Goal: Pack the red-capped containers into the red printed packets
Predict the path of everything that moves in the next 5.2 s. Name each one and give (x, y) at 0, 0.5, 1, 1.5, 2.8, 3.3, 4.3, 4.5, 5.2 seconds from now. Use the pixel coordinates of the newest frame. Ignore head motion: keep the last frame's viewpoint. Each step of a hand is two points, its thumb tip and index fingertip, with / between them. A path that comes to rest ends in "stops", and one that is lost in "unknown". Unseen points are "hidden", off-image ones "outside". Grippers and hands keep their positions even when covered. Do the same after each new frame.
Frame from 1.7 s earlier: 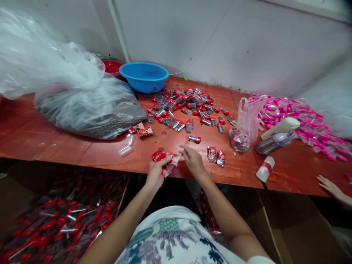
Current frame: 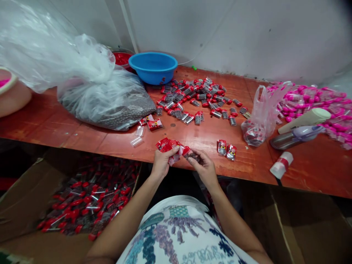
bunch of red printed packets: (168, 149) (170, 150) (170, 150) (170, 151) (170, 151) (169, 149) (173, 150) (172, 150) (175, 147)
left hand: (179, 147)/(176, 144) (179, 147)/(175, 146) (179, 146)/(175, 147) (179, 148)/(176, 146) (178, 147)/(175, 145) (178, 148)/(175, 142) (187, 155)/(181, 143) (187, 157)/(181, 143) (189, 154)/(186, 150)

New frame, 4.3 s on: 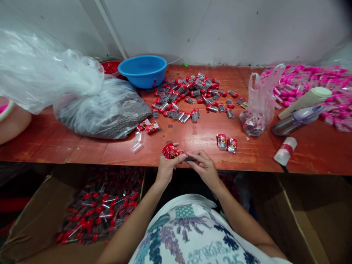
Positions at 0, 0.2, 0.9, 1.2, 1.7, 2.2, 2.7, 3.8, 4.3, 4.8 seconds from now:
bunch of red printed packets: (171, 152) (170, 152) (173, 149) (177, 152) (179, 154) (166, 150) (160, 148) (164, 148) stops
red-capped container: (188, 158) (190, 157) (189, 153) (190, 154) (218, 143) (217, 146) stops
red-capped container: (194, 117) (194, 117) (194, 117) (194, 117) (194, 117) (194, 117) (191, 129) (186, 146) (184, 147) (185, 151)
left hand: (185, 156)/(178, 144) (185, 158)/(178, 144) (187, 154)/(184, 150) (191, 157)/(188, 153) (189, 155)/(183, 146) (171, 146)/(169, 145) (163, 141)/(161, 141) (169, 141)/(167, 142) (170, 142)/(169, 143) (176, 146)/(172, 143)
right hand: (191, 162)/(187, 153) (189, 161)/(189, 154) (191, 160)/(189, 148) (190, 160)/(189, 149) (213, 149)/(218, 140) (179, 138)/(175, 135) (191, 131)/(190, 123) (185, 152)/(186, 140) (183, 153)/(185, 141) (184, 156)/(183, 145)

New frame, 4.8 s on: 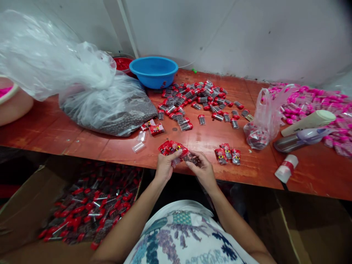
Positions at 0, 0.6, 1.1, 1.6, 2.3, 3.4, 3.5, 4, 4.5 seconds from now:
bunch of red printed packets: (169, 150) (169, 152) (171, 151) (172, 152) (171, 153) (175, 153) (177, 152) (181, 153) (185, 156)
red-capped container: (190, 157) (189, 158) (192, 158) (192, 158) (192, 160) (195, 162) (194, 161) (197, 161) (201, 163)
left hand: (182, 151)/(178, 148) (183, 154)/(175, 145) (183, 152)/(177, 146) (184, 153)/(179, 150) (185, 156)/(179, 152) (190, 157)/(186, 155) (191, 159)/(187, 153) (195, 160)/(190, 154) (199, 164)/(190, 147)
right hand: (189, 162)/(189, 151) (191, 165)/(188, 153) (193, 165)/(190, 153) (194, 164)/(192, 153) (193, 167)/(191, 155) (194, 166)/(193, 156) (194, 166)/(194, 156) (194, 167)/(195, 157) (200, 168)/(200, 160)

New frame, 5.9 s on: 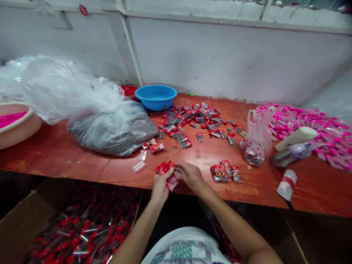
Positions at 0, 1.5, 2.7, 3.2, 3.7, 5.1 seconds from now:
bunch of red printed packets: (167, 173) (175, 175) (179, 171) (182, 173) (187, 176) hidden
red-capped container: (186, 145) (193, 177) (195, 179) (196, 180) (197, 180) (212, 172)
left hand: (175, 168)/(172, 165) (183, 169)/(179, 169) (193, 177)/(189, 173) (196, 179)/(193, 176) (199, 183)/(196, 178) unknown
right hand: (180, 168)/(175, 166) (193, 183)/(191, 171) (197, 186)/(196, 174) (198, 188)/(197, 176) (201, 185)/(199, 175) (187, 161)/(184, 155)

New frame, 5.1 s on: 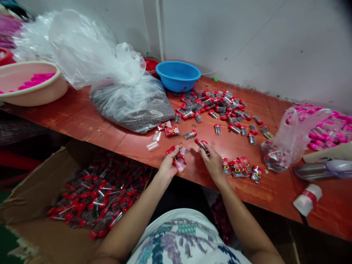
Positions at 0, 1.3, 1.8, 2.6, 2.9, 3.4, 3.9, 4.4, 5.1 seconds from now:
bunch of red printed packets: hidden (185, 155) (190, 156) (201, 164) (194, 164) (179, 156) (177, 155) (179, 158) (182, 158)
red-capped container: (201, 145) (198, 164) (200, 165) (211, 167) (222, 161) (219, 162) stops
red-capped container: (205, 144) (203, 147) (203, 147) (203, 147) (203, 147) (203, 147) (199, 148) (200, 156) (205, 160)
right hand: (202, 150)/(200, 144) (203, 171)/(202, 162) (207, 172)/(206, 163) (215, 169)/(213, 164) (219, 167)/(221, 160) (192, 154)/(188, 153) (197, 150)/(200, 145) (199, 161)/(199, 155) (203, 164)/(204, 158)

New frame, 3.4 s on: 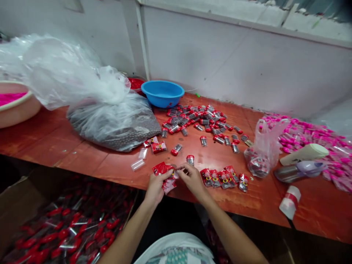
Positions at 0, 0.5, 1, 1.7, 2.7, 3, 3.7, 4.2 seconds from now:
bunch of red printed packets: (165, 175) (164, 174) (165, 177) (169, 177) (171, 176) (172, 177) (176, 174) (176, 173)
red-capped container: (190, 161) (187, 163) (187, 173) (192, 177) (191, 177) (192, 178) (195, 183) (193, 182)
left hand: (174, 171)/(170, 166) (169, 168)/(167, 167) (174, 169)/(172, 168) (177, 169)/(176, 169) (181, 171)/(179, 170) (181, 170)/(179, 170) (189, 181)/(185, 175) (190, 181)/(184, 170)
right hand: (178, 172)/(175, 171) (185, 165)/(187, 160) (185, 178)/(186, 171) (190, 181)/(191, 174) (190, 183)/(190, 175) (190, 183)/(190, 175) (190, 186)/(192, 180) (192, 189)/(191, 176)

